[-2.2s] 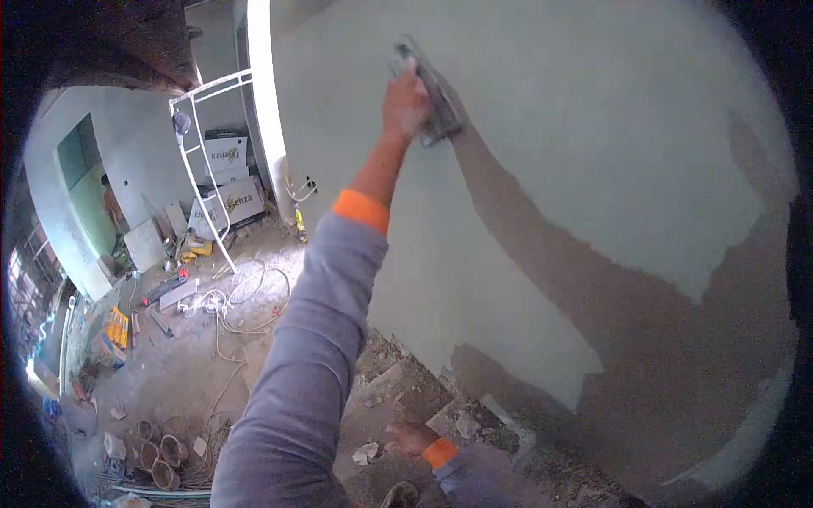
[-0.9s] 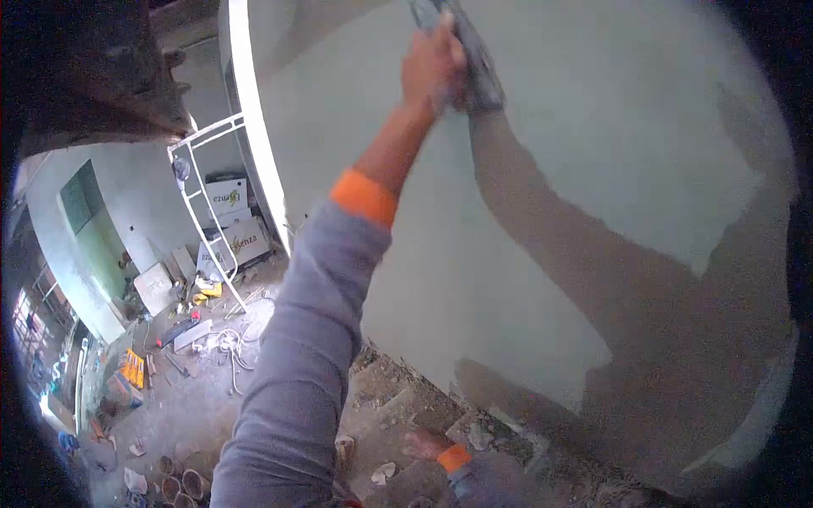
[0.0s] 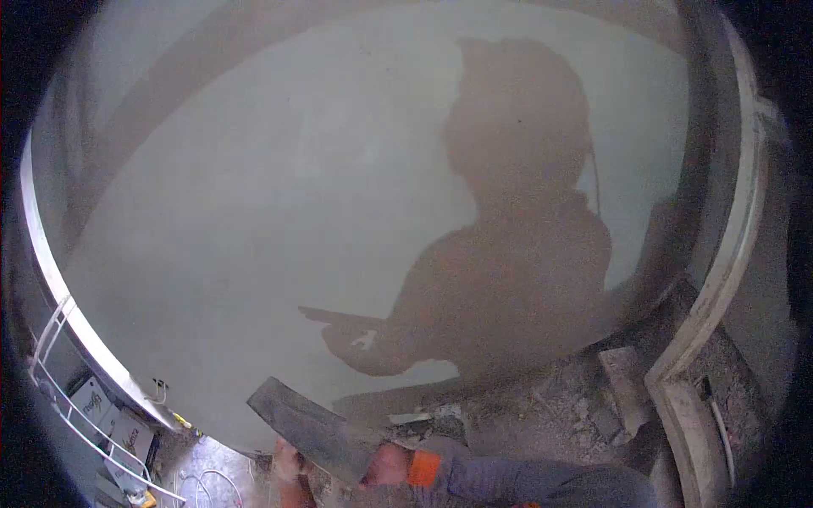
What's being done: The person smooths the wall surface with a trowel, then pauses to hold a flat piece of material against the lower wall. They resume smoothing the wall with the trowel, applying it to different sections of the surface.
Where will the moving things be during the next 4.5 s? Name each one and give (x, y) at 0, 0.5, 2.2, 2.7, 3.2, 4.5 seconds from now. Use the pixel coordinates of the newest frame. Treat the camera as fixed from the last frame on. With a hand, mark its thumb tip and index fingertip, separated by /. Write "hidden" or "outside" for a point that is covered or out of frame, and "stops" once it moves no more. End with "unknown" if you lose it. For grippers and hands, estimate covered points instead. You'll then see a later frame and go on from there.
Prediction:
rectangular metal plastering trowel: (314, 429) (390, 301) (623, 110) (562, 141) (609, 208) (572, 341)
left hand: (294, 436)/(298, 421) (311, 425)/(309, 397) (242, 450)/(231, 432) (245, 441)/(232, 423) (229, 501)/(219, 489) outside
right hand: (365, 475)/(347, 473) (417, 354)/(408, 324) (624, 122)/(634, 116) (572, 170)/(586, 157) (601, 219)/(602, 221) (544, 342)/(546, 345)

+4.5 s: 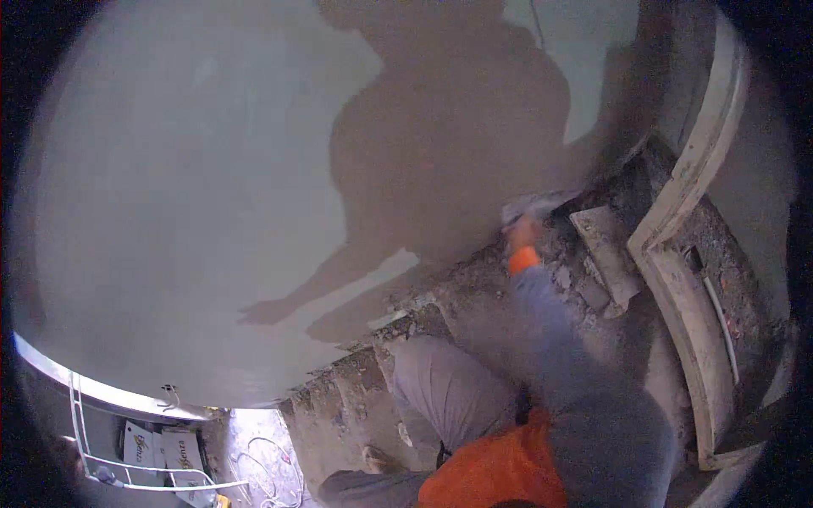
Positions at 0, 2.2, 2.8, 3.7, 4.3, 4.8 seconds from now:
rectangular metal plastering trowel: (536, 208) (560, 188) (524, 213) outside (181, 230) hidden
left hand: outside/(255, 507) outside/(218, 500) outside (277, 447)/(269, 443) (303, 426)/(296, 426) (292, 421)/(282, 421)
right hand: (503, 213)/(506, 217) (534, 208)/(539, 203) (512, 218)/(525, 219) (401, 6)/outside (199, 224)/(195, 218) unknown

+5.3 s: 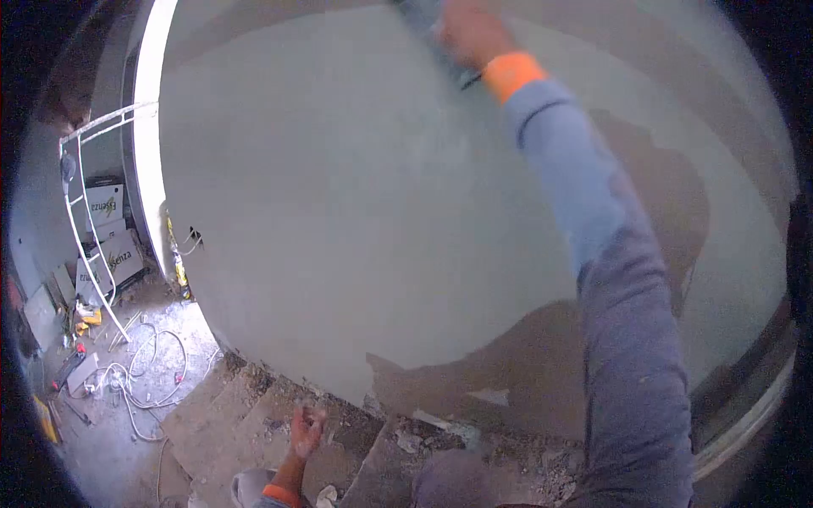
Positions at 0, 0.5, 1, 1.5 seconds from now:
rectangular metal plastering trowel: (438, 32) (586, 17) (413, 359) (378, 124)
left hand: (322, 416)/(313, 408) (312, 417)/(299, 405) (296, 413)/(284, 399) (312, 414)/(298, 400)
right hand: (446, 31)/(456, 29) (575, 15)/(584, 1) (410, 354)/(409, 348) (385, 137)/(395, 122)

